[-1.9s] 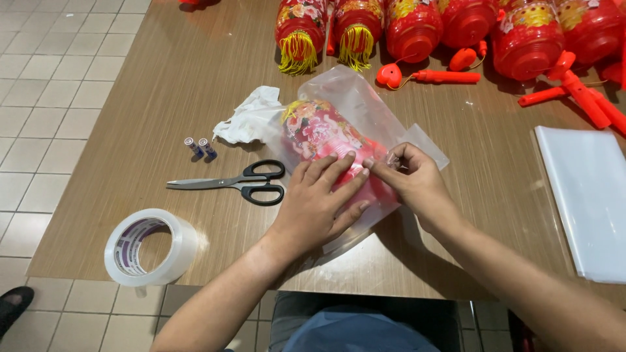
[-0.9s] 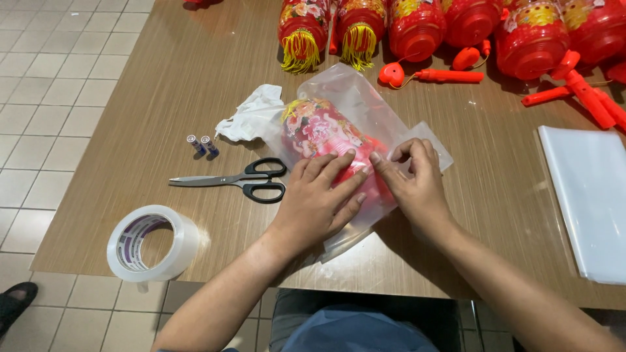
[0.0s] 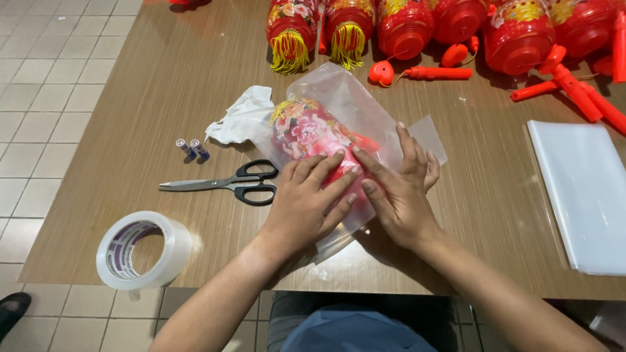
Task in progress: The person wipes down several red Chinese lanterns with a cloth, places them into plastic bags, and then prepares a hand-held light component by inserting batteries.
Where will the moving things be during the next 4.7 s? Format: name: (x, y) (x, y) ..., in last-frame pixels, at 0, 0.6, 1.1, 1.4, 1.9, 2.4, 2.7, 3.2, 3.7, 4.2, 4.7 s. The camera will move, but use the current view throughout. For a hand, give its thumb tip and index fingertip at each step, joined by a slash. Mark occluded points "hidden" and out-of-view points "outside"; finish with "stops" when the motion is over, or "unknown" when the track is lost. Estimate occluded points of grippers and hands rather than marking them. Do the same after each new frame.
red lantern in clear plastic bag: (328, 149) (327, 147) (327, 147) (328, 148) (322, 150) (312, 160) (311, 161) (307, 155) (328, 177) (354, 180) (356, 173)
left hand: (354, 197)/(356, 173) (355, 198)/(354, 172) (353, 198)/(355, 173) (353, 198)/(355, 173) (314, 187)/(326, 174) (263, 226)/(268, 206) (262, 220)/(270, 196) (267, 212)/(275, 195) (236, 179)/(225, 175) (275, 76)/(250, 104) (292, 119)/(293, 130)
right hand: (365, 182)/(356, 149) (370, 201)/(368, 158) (360, 228)/(362, 175) (386, 191)/(391, 149) (419, 176)/(412, 164) (416, 206)/(410, 178) (370, 252)/(373, 208) (384, 220)/(374, 198) (493, 153)/(493, 147) (495, 59)/(484, 73) (442, 100)/(444, 94)

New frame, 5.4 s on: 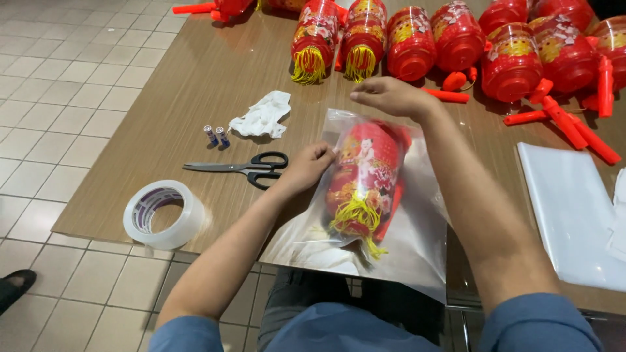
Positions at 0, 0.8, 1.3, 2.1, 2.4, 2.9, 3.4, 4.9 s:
red lantern in clear plastic bag: (366, 181) (366, 183) (366, 195) (554, 287) outside outside outside outside
left hand: (334, 151)/(338, 163) (330, 159)/(331, 171) (351, 163)/(343, 179) (545, 209)/(527, 221) outside/(619, 244) outside outside/(610, 289) (625, 242)/(601, 273)
right hand: (352, 97)/(353, 93) (357, 106)/(360, 119) (403, 138)/(397, 158) outside/(602, 261) outside unknown

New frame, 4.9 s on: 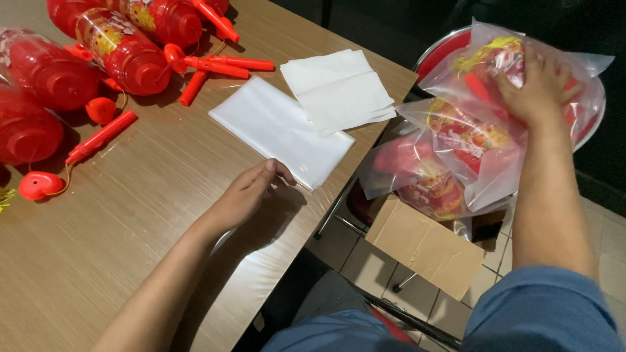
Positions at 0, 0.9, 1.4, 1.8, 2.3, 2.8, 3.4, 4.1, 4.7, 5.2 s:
red lantern in clear plastic bag: (518, 80) (502, 87) (492, 94) (492, 94) hidden hidden hidden hidden hidden hidden
red lantern with yellow tassel: outside outside outside outside outside outside outside outside outside (110, 149)
left hand: (272, 162)/(292, 184) (257, 161)/(281, 178) (215, 173)/(225, 177) (126, 180)/(120, 184) (98, 198)/(91, 200) (102, 244)/(102, 241) (78, 257)/(66, 253) (41, 266)/(33, 264) (66, 255)/(58, 247) outside/(2, 231)
right hand: (495, 74)/(529, 44) (469, 84)/(508, 48) (341, 64)/(341, 42) (243, 112)/(247, 88) (260, 99)/(261, 96) (153, 102)/(168, 116) outside outside outside (169, 133)/(150, 107)

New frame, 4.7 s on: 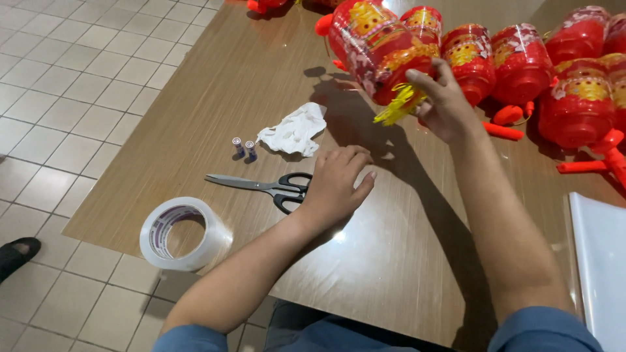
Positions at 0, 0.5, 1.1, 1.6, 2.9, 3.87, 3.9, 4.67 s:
red lantern with yellow tassel: (379, 49) (476, 158) (456, 204) (467, 203) (467, 203) (525, 214) (529, 208) (554, 197)
red lantern handle tube: (408, 103) (408, 103) (408, 103) (408, 103) (408, 103) (370, 154) (372, 152) (379, 206)
red handle cap on string: hidden (399, 123) (399, 123) (399, 123) (399, 123) (383, 171) (386, 169) (398, 209)
left hand: (374, 173)/(372, 162) (316, 126)/(382, 132) (314, 128)/(389, 135) (320, 131)/(395, 139) (369, 153)/(371, 156) (365, 161)/(368, 153) (365, 161)/(367, 153) (353, 208)/(366, 189)
right hand: (408, 77)/(419, 58) (520, 191)/(522, 156) (506, 247)/(504, 208) outside/(514, 195) (576, 231)/(521, 218) (454, 229)/(477, 176) (457, 224)/(481, 172) (389, 205)/(393, 222)

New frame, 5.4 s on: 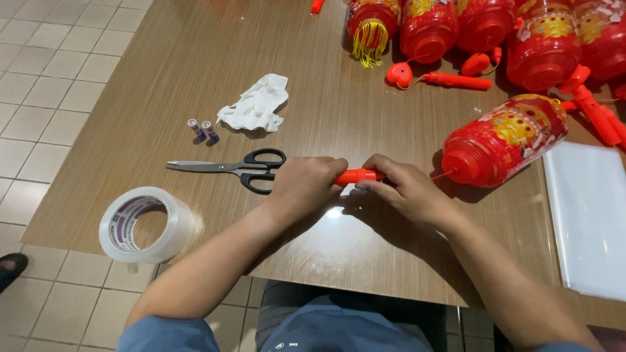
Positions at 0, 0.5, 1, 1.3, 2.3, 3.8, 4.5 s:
red lantern handle tube: (344, 177) (341, 180) (348, 192) (347, 185) (359, 184) (371, 179) (345, 186)
red handle cap on string: (373, 176) (373, 176) (377, 188) (379, 182) (388, 184) (353, 173) (353, 173)
blue and white AA battery: (210, 132) (210, 132) (210, 132) (210, 132) (210, 132) (210, 132) (198, 122)
left hand: (342, 189)/(345, 176) (350, 193)/(348, 178) (363, 215)/(355, 214) (351, 204)/(350, 183) (348, 196)/(351, 178) (341, 187)/(351, 132) (201, 119)/(190, 110)
right hand: (361, 183)/(362, 175) (360, 183)/(358, 172) (372, 199)/(369, 189) (370, 196)/(364, 179) (375, 198)/(371, 184) (358, 197)/(352, 181) (338, 193)/(332, 176)

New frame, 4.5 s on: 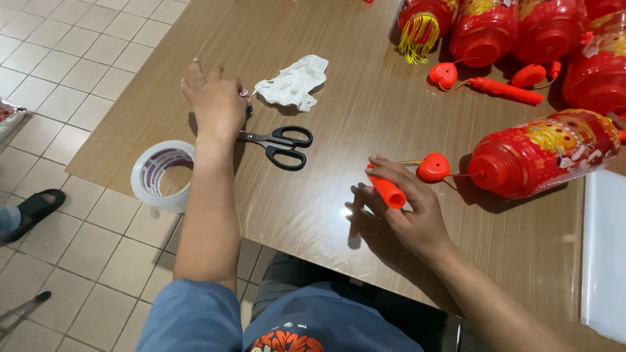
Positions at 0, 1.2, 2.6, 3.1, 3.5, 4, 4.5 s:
red lantern handle tube: (385, 186) (407, 180) (410, 173) (426, 176) (422, 168) (416, 168) (437, 158)
blue and white AA battery: (246, 101) (413, 170) hidden hidden hidden hidden hidden
blue and white AA battery: (249, 106) (249, 106) (310, 85) (424, 149) (414, 142) (414, 151) (442, 147)
left hand: (248, 98)/(239, 88) (419, 177)/(430, 158) (304, 85)/(299, 82) (419, 163)/(437, 131) (412, 152)/(421, 104) (416, 164)/(433, 126) (403, 149)/(413, 126)
right hand: (372, 193)/(368, 174) (399, 189)/(394, 181) (390, 185)/(392, 169) (407, 171)/(413, 159) (408, 174)/(414, 154) (405, 176)/(410, 152) (414, 171)/(418, 149)

